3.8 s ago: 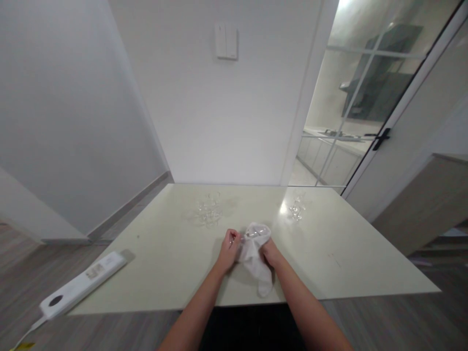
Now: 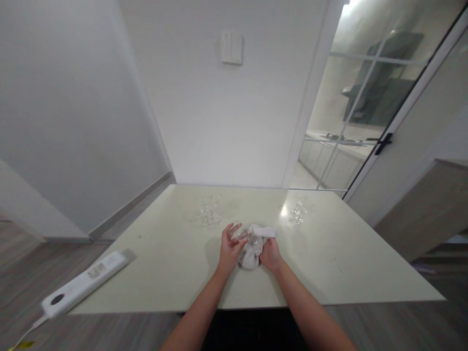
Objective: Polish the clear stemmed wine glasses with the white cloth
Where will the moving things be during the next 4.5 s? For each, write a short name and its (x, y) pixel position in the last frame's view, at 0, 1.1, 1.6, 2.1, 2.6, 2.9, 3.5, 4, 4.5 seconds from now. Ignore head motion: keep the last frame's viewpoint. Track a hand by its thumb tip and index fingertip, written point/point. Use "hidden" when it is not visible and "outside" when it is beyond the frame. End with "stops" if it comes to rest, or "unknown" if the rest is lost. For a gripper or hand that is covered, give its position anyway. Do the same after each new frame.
white cloth: (253, 249) (255, 243) (313, 225) (313, 228) (282, 234) (256, 246) stops
clear stemmed wine glass: (249, 240) (248, 238) (310, 222) (308, 225) (303, 222) stops
left hand: (246, 240)/(233, 225) (251, 251)/(244, 230) (255, 252)/(256, 244) (256, 254)/(258, 254) (258, 253)/(256, 239) (249, 244)/(251, 243) (216, 229)/(203, 225) (216, 223)/(208, 217) (218, 224)/(213, 216)
right hand: (264, 231)/(252, 230) (248, 252)/(253, 233) (305, 222)/(314, 216) (306, 221)/(314, 216) (278, 229)/(269, 229) (272, 226)/(253, 231) (281, 226)/(260, 229) (277, 224)/(260, 229) (275, 225)/(262, 227)

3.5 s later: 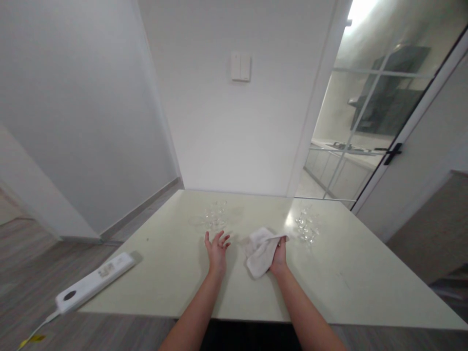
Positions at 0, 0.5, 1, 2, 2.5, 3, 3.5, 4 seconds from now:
white cloth: (262, 252) (262, 251) (261, 252) (261, 258) (261, 260) (264, 240) (256, 248) (260, 247)
clear stemmed wine glass: (213, 221) (213, 221) (218, 221) (250, 241) stops
left hand: (220, 234)/(208, 230) (220, 228)/(213, 222) (222, 229)/(218, 222) (253, 251)/(252, 233) (245, 244)/(239, 233) (237, 236)/(236, 239) (240, 238)/(240, 241) (235, 235)/(236, 239)
right hand: (285, 235)/(263, 237) (280, 233)/(264, 237) (278, 233)/(265, 235) (260, 244)/(261, 239) (262, 242)/(260, 238) (259, 249)/(258, 237) (257, 246)/(259, 232) (265, 239)/(264, 234)

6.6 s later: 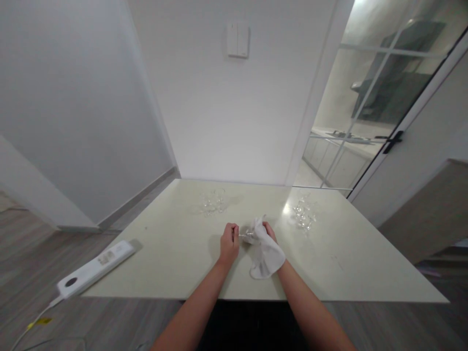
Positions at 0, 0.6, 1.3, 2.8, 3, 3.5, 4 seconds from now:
right hand: (256, 230)/(257, 225) (266, 225)/(261, 229) (255, 241)/(253, 236) (254, 238)/(253, 234) (251, 244)/(251, 233) (254, 240)/(253, 235) unknown

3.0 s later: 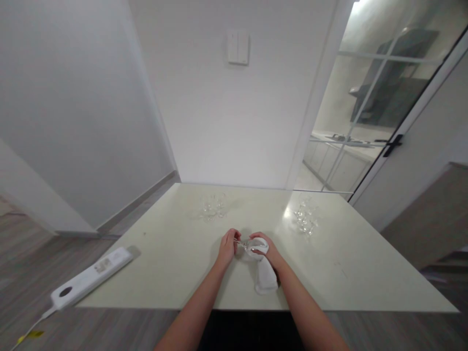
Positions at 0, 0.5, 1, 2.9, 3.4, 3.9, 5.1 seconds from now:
white cloth: (264, 265) (267, 265) hidden hidden hidden (259, 266) (258, 279)
clear stemmed wine glass: (249, 246) (253, 244) (251, 240) (251, 244) (252, 246) (264, 233) (245, 238)
left hand: (234, 230)/(240, 237) (239, 233)/(240, 240) (237, 230)/(240, 237) (238, 232)/(239, 241) (238, 235)/(239, 242) (258, 249)/(257, 244) (248, 240)/(246, 228)

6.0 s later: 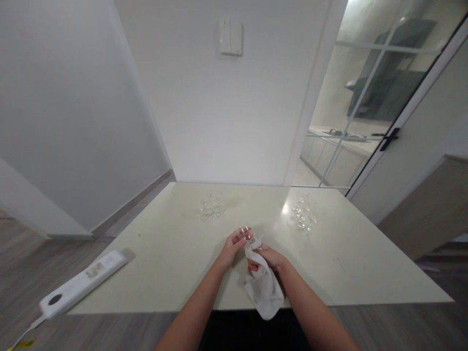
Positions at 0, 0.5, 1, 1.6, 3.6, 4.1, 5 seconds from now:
white cloth: (263, 283) (257, 262) (257, 266) (257, 265) hidden (264, 242) (262, 243)
clear stemmed wine glass: (248, 238) (245, 231) (247, 236) (247, 205) (288, 209) stops
clear stemmed wine glass: (216, 206) (216, 206) (216, 206) (216, 206) (216, 206) (216, 206) (250, 228)
left hand: (247, 240)/(249, 230) (239, 231)/(237, 222) (251, 243)/(242, 222) (257, 215)/(245, 197) (283, 214)/(280, 201) (261, 234)/(262, 230) (246, 225)/(248, 221)
right hand: (249, 251)/(251, 258) (255, 235)/(253, 233) (252, 240)/(249, 234) (251, 237)/(247, 235) unknown

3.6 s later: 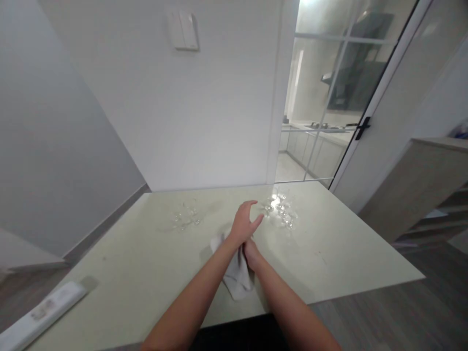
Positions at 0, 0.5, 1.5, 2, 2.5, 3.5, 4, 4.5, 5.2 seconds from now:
white cloth: hidden (245, 247) (243, 248) (244, 248) (245, 254) (244, 258) (241, 255) (240, 259) (239, 266)
clear stemmed wine glass: (191, 214) (191, 214) (229, 234) (232, 234) (229, 242) (231, 241) (230, 241) (229, 239) (231, 247)
left hand: (262, 216)/(257, 202) (239, 240)/(241, 235) (226, 231)/(228, 226) (222, 235)/(213, 222) (224, 246)/(222, 235) (218, 236)/(221, 244) (218, 236)/(221, 239) (210, 228)/(215, 239) (214, 233)/(217, 244)

